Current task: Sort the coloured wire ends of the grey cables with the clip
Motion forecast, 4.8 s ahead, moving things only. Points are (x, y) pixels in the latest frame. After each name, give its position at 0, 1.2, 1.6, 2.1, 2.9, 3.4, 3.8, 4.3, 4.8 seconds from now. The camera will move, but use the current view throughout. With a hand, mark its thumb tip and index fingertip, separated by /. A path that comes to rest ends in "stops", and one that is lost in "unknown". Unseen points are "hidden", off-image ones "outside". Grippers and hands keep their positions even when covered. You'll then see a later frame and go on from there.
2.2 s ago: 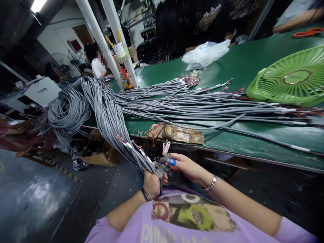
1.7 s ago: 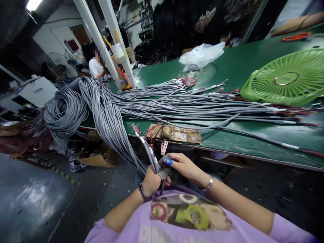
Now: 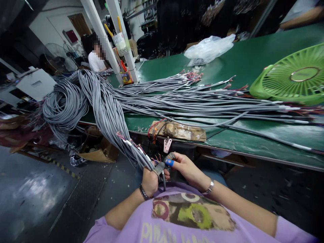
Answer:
left hand: (163, 162)/(164, 167) (165, 164)/(167, 170) (162, 156)/(165, 163) (165, 158)/(166, 163) (164, 159)/(164, 163) (164, 157)/(164, 162) (165, 161)/(165, 166) (174, 169)/(173, 176) (169, 164)/(169, 171)
right hand: (166, 161)/(169, 163) (172, 151)/(177, 156) (170, 140)/(165, 147) (170, 140)/(167, 146) (169, 139)/(165, 143) (169, 139)/(165, 143) (172, 145)/(168, 151) (166, 165)/(167, 167) (167, 162)/(170, 165)

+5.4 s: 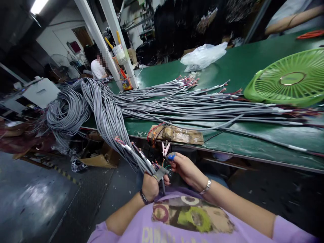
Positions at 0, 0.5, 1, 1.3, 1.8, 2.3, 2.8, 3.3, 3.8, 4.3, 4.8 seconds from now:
left hand: (164, 167)/(166, 172) (164, 159)/(167, 165) (165, 160)/(166, 165) (166, 164)/(167, 169) (165, 160)/(166, 166) (164, 162)/(166, 169) (161, 161)/(163, 166) unknown
right hand: (168, 157)/(172, 160) (168, 143)/(163, 149) (167, 143)/(163, 146) (170, 143)/(164, 149) (168, 143)/(164, 150) (170, 142)/(164, 147) (168, 144)/(164, 149) (167, 142)/(163, 145) (171, 144)/(168, 150) (175, 159)/(173, 159) (160, 172)/(163, 174)

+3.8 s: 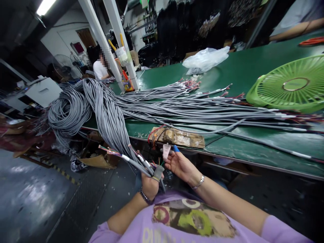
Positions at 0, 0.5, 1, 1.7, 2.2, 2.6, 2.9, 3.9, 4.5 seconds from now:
left hand: (161, 167)/(163, 172) (159, 167)/(165, 170) (173, 185)/(172, 189) (164, 175)/(164, 165) (166, 171)/(167, 178) (162, 168)/(165, 176) (166, 170)/(167, 178) (162, 167)/(163, 174) (164, 166)/(162, 171)
right hand: (172, 146)/(168, 153) (175, 162)/(173, 162) (160, 175)/(163, 177) (163, 177)/(163, 181) (164, 170)/(166, 169) (166, 167)/(168, 171) (163, 168)/(163, 170) (165, 168)/(169, 171) (167, 148)/(164, 156)

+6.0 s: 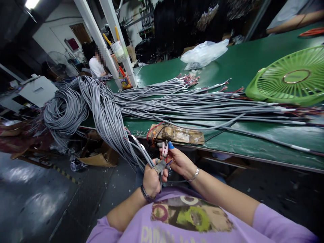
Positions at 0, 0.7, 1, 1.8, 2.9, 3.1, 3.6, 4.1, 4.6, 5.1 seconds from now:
left hand: (165, 159)/(164, 168) (164, 161)/(163, 168) (165, 158)/(165, 167) (172, 172)/(169, 180) (164, 161)/(163, 168) (165, 159)/(165, 166) (161, 163)/(161, 168) (161, 157)/(162, 163) (163, 158)/(163, 167) (164, 160)/(163, 168)
right hand: (167, 143)/(162, 146) (168, 144)/(163, 148) (168, 144)/(161, 148) (165, 166)/(170, 168) (170, 142)/(165, 149) (167, 142)/(164, 148) (168, 143)/(163, 150) (167, 144)/(161, 148) (167, 144)/(163, 148) (170, 143)/(165, 149)

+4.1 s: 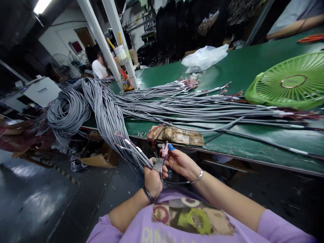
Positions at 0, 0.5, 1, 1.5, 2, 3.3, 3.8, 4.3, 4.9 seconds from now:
left hand: (161, 157)/(162, 163) (163, 159)/(164, 167) (164, 161)/(163, 168) (168, 170)/(168, 180) (164, 166)/(165, 172) (163, 163)/(164, 168) (165, 163)/(166, 169) (164, 167)/(165, 173) (164, 161)/(164, 167)
right hand: (167, 145)/(162, 149) (168, 145)/(163, 149) (170, 144)/(165, 150) (163, 168)/(167, 169) (167, 167)/(169, 168) (168, 144)/(164, 151) (165, 143)/(162, 147) (169, 145)/(164, 151) (167, 145)/(163, 149)

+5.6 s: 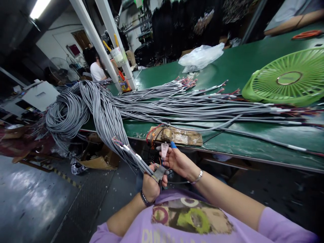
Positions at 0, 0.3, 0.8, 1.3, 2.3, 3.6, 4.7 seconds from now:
left hand: (161, 167)/(164, 172) (163, 163)/(165, 169) (164, 162)/(165, 168) (165, 163)/(166, 169) (160, 163)/(162, 168) (172, 176)/(170, 182) (162, 170)/(164, 177)
right hand: (168, 143)/(161, 150) (166, 145)/(161, 149) (165, 145)/(162, 148) (166, 146)/(161, 149) (169, 147)/(165, 155) (164, 171)/(168, 172) (162, 168)/(164, 171)

